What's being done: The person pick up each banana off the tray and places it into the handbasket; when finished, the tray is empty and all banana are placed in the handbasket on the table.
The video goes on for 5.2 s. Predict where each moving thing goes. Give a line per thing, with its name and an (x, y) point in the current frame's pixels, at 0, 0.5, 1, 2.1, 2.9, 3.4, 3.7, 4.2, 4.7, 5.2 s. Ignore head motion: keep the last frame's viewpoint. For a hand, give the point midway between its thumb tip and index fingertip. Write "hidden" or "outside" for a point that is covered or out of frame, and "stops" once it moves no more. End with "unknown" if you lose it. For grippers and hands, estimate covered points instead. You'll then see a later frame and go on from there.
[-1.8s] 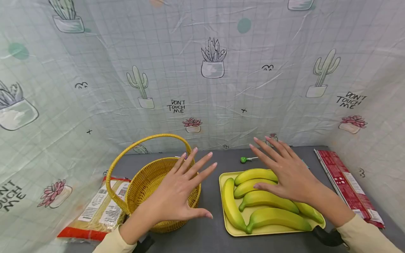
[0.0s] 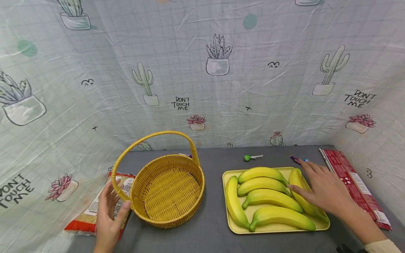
yellow banana: (301, 194) (301, 194) (298, 189) (296, 179) (285, 169) (269, 165) (258, 162) (232, 172) (201, 182) (176, 189)
left hand: (118, 190) (129, 191) (135, 191) stops
right hand: (294, 174) (297, 181) (294, 190) (295, 183) (283, 173) (268, 167) (257, 167) (231, 176) (197, 185) (174, 191)

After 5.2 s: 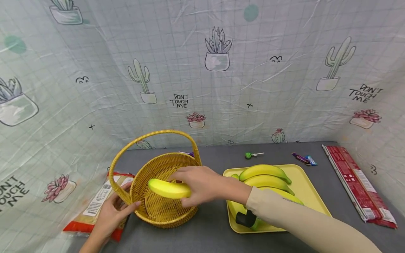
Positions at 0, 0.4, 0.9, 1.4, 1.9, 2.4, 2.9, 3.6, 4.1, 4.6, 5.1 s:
yellow banana: (174, 190) (166, 198) (166, 210) (166, 215) (173, 214) stops
right hand: (173, 192) (165, 200) (167, 212) (166, 211) (167, 202) (181, 192) (210, 181) (244, 188) (262, 197) (268, 210) (269, 218)

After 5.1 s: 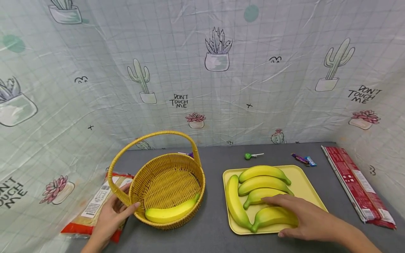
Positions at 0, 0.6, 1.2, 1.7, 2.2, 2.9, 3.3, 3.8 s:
yellow banana: (280, 216) (276, 218) (276, 215) (271, 206) (254, 193) (233, 182) (210, 177) (180, 180)
right hand: (269, 218) (272, 219) (273, 216) (271, 206) (257, 191) (231, 180) (211, 176) (183, 178)

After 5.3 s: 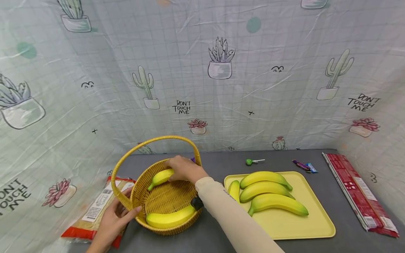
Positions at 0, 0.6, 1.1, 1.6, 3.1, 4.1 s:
right hand: (165, 177) (157, 173) (162, 180) (195, 178) (264, 202) (266, 208)

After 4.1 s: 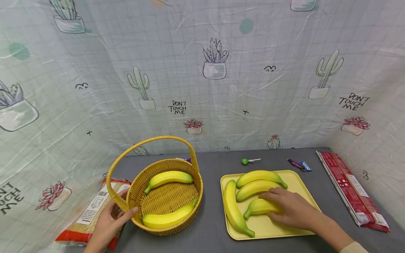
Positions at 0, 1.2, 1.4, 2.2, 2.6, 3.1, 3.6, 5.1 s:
yellow banana: (267, 206) (250, 188) (245, 186) (214, 180) (194, 181) (169, 179) (161, 178) (164, 189)
right hand: (262, 207) (248, 189) (243, 187) (211, 181) (192, 182) (168, 180) (161, 180) (163, 189)

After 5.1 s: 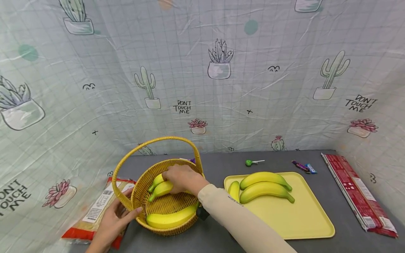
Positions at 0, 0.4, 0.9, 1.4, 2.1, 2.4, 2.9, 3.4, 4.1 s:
right hand: (166, 188) (167, 187) (164, 183) (177, 186) (219, 177) (237, 181) (253, 184) (257, 189) (260, 197)

